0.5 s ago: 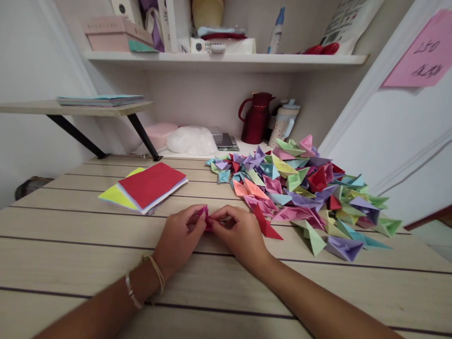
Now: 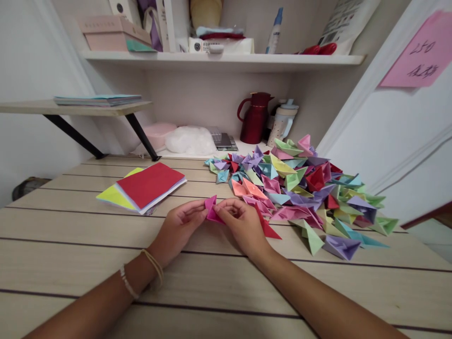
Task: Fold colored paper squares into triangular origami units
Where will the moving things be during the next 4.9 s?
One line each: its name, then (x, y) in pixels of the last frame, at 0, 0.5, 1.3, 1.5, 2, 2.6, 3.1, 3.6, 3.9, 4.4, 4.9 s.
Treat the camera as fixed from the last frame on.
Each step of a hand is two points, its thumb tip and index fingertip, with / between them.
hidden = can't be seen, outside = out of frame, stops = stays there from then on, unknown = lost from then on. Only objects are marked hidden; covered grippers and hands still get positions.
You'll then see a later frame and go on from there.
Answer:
magenta origami unit: (212, 210) (204, 208) (202, 205) (202, 202) (242, 168) (266, 205) stops
red paper square: (151, 185) (151, 185) (151, 185) (151, 185) (151, 179) (179, 179) (209, 192) (203, 195) (207, 193) (201, 192) (198, 195)
left hand: (209, 213)/(212, 202) (205, 210)/(205, 208) (202, 205)/(202, 206) (199, 202)/(200, 201) (168, 194)/(161, 184) (176, 194)/(178, 191) (192, 203)/(179, 171) (197, 208)/(194, 186) (194, 199)/(193, 199) (198, 205)/(199, 198) (200, 208)/(202, 205)
right hand: (217, 209)/(216, 210) (206, 221)/(211, 208) (211, 215)/(214, 207) (214, 211)/(214, 207) (240, 198)/(245, 184) (218, 214)/(233, 183) (217, 213)/(216, 197) (216, 209)/(213, 206) (226, 201)/(222, 199) (220, 211)/(213, 197) (210, 215)/(211, 213)

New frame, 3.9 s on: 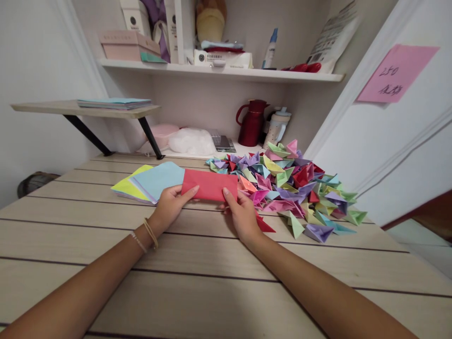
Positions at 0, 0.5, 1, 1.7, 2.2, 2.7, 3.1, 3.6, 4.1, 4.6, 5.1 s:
red paper square: (210, 186) (205, 184) (202, 187) (204, 182) (206, 177) (208, 187) (208, 191) (209, 193) (208, 194) (212, 200) (213, 207)
left hand: (199, 190)/(197, 191) (203, 195)/(202, 190) (204, 197)/(205, 196) (200, 191)/(196, 188) (197, 187)/(203, 194) (203, 199)/(202, 185) (205, 204)/(204, 188) (205, 200)/(202, 192) (202, 194)/(200, 185) (203, 197)/(202, 195) (205, 195)/(207, 193)
right hand: (225, 192)/(222, 192) (220, 201)/(214, 190) (213, 203)/(212, 202) (214, 202)/(215, 202) (211, 207)/(219, 187) (207, 212)/(229, 178) (207, 210)/(208, 201) (218, 197)/(219, 189) (216, 199)/(217, 191) (216, 201)/(219, 201) (215, 205)/(213, 209)

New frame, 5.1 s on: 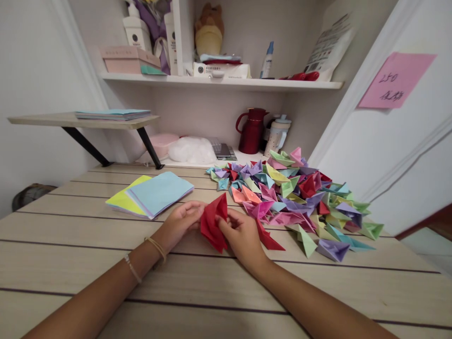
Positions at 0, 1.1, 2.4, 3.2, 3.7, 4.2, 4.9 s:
red paper square: (215, 222) (211, 235) (207, 225) (210, 216) (208, 215) (200, 209) (204, 214)
left hand: (205, 209)/(208, 206) (206, 215)/(210, 208) (202, 207)/(205, 204) (208, 218)/(201, 205) (207, 212)/(205, 211) (205, 211)/(205, 210) (206, 216)/(208, 209)
right hand: (217, 220)/(215, 224) (217, 230)/(205, 217) (211, 222)/(208, 220) (221, 212)/(220, 210) (216, 215)/(211, 219) (212, 217)/(207, 211) (215, 218)/(210, 212)

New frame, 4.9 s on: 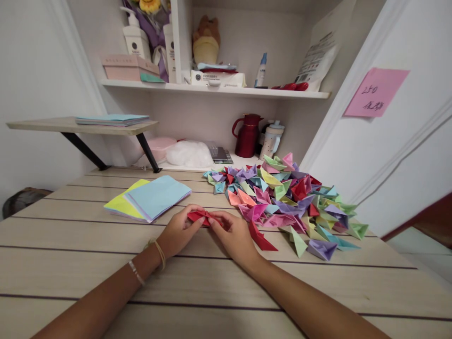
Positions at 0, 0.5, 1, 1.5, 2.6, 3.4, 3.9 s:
left hand: (204, 220)/(205, 212) (208, 224)/(208, 210) (202, 225)/(206, 207) (202, 226)/(200, 198) (200, 213)/(199, 211) (203, 212)/(204, 207) (207, 222)/(206, 207)
right hand: (212, 221)/(207, 215) (215, 225)/(210, 209) (212, 232)/(203, 210) (212, 222)/(207, 216) (210, 224)/(206, 210) (215, 212)/(215, 210) (208, 224)/(208, 210)

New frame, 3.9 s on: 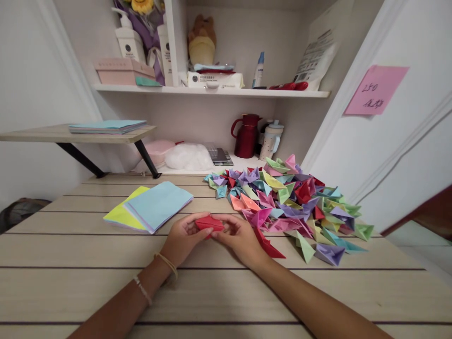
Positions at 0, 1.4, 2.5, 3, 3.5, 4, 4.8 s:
red paper square: (209, 224) (210, 224) (215, 230) (212, 234) (218, 232) (215, 237) (212, 233)
left hand: (212, 232)/(209, 215) (212, 231)/(216, 219) (217, 235)/(214, 224) (217, 236)/(213, 229) (213, 229)/(207, 226) (213, 230)/(209, 230) (219, 239)/(217, 230)
right hand: (213, 234)/(212, 218) (218, 231)/(210, 226) (218, 233)/(213, 223) (217, 231)/(214, 231) (222, 223)/(220, 226) (220, 227)/(218, 230) (217, 227)/(216, 229)

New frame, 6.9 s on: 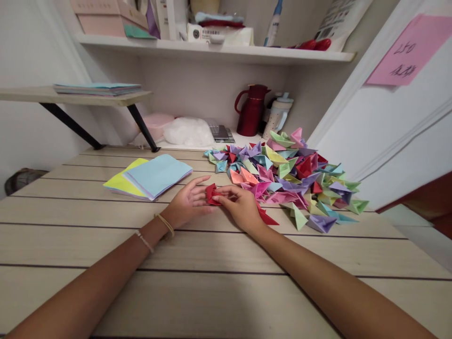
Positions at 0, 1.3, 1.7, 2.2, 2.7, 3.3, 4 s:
red paper square: (211, 194) (208, 175) (204, 172) (209, 172) stops
left hand: (214, 210)/(211, 180) (211, 180)/(206, 173) (209, 177)/(204, 169) (211, 177)/(208, 169) (211, 173)/(208, 170) (209, 173)/(204, 170) (204, 168)/(203, 165)
right hand: (216, 197)/(215, 193) (214, 178)/(218, 172) (213, 178)/(214, 173) (213, 179)/(212, 173) (212, 176)/(216, 169) (215, 172)/(217, 171) (217, 171)/(217, 168)

